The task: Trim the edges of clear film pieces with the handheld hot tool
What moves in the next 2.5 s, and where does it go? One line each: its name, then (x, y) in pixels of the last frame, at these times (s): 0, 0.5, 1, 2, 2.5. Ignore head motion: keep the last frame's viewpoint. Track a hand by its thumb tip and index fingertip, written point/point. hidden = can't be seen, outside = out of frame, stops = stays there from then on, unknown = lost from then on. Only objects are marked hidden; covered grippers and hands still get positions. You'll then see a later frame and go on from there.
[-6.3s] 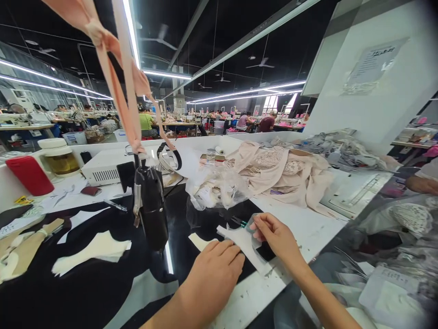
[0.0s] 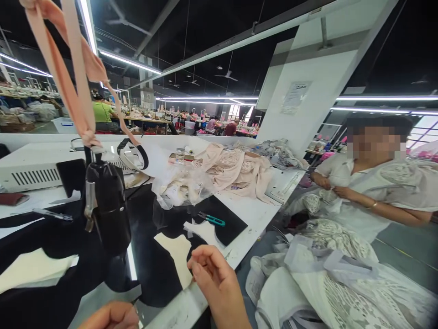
clear curved film piece: (164, 306) outside (114, 318) (109, 314) (103, 315)

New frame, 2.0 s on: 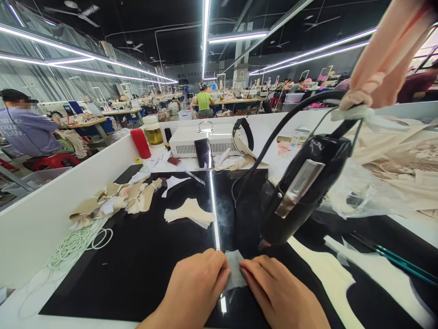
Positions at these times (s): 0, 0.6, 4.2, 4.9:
right hand: (251, 269)/(241, 269) (243, 260)/(241, 277) unknown

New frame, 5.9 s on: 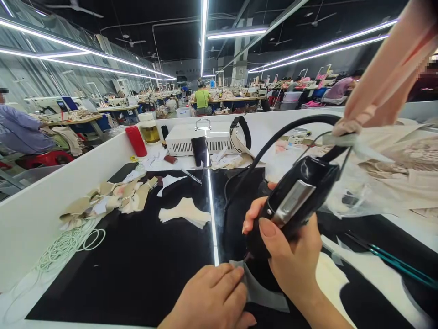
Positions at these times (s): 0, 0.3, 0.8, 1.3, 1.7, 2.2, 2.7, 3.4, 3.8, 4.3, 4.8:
black handheld hot cutting tool: (291, 207) (291, 206) (290, 205) (282, 208) (275, 207) (305, 209) (343, 237) (376, 247) (390, 248) (376, 249) (375, 250)
left hand: (261, 317)/(244, 285) (262, 316)/(245, 287) (257, 313)/(243, 286) (260, 312)/(244, 287) (262, 317)/(245, 289) (259, 316)/(248, 288) (254, 313)/(248, 288) (254, 312)/(247, 286) outside/(265, 300) outside/(280, 301) outside/(275, 291)
right hand: (254, 213)/(266, 204) (251, 213)/(267, 203) (250, 212)/(268, 204) (245, 214)/(260, 206) (240, 215)/(258, 203) (262, 217)/(277, 207) (298, 244)/(307, 230) (314, 250)/(325, 236) (318, 252)/(331, 234) (309, 251)/(328, 242) (317, 253)/(324, 229)

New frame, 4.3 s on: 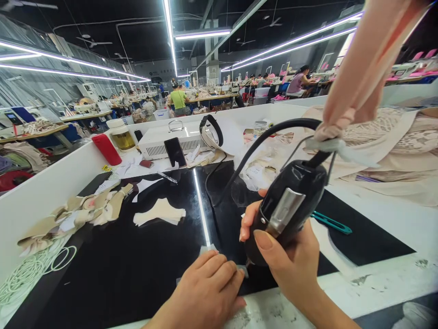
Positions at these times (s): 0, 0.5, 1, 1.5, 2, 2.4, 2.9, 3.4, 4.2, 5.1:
black handheld hot cutting tool: (285, 211) (285, 212) (285, 212) (282, 210) (283, 209) (284, 208) (282, 206) (283, 207) (299, 211) (265, 208)
left hand: (252, 299)/(245, 272) (252, 298)/(242, 265) (253, 299)/(242, 263) (254, 300)/(242, 262) (253, 301)/(245, 271) stops
right hand: (246, 223)/(259, 213) (250, 223)/(259, 204) (248, 222)/(258, 216) (247, 222)/(259, 203) (247, 221)/(261, 201) (251, 220)/(258, 206) (248, 218)/(259, 203) (250, 216)/(260, 205) (262, 221)/(271, 208) (236, 225)/(255, 208)

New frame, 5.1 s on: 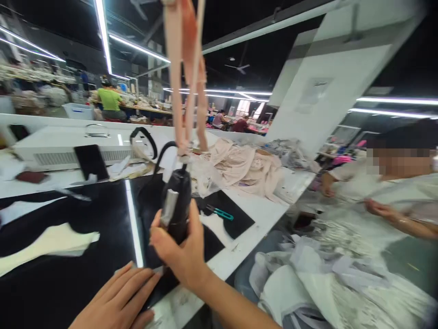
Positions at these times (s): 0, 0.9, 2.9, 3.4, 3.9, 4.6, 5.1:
black handheld hot cutting tool: (175, 212) (121, 235) hidden hidden (112, 239) stops
clear curved film piece: hidden (108, 322) hidden hidden (107, 320) outside outside
right hand: (148, 232)/(168, 213) (77, 267)/(96, 245) unknown

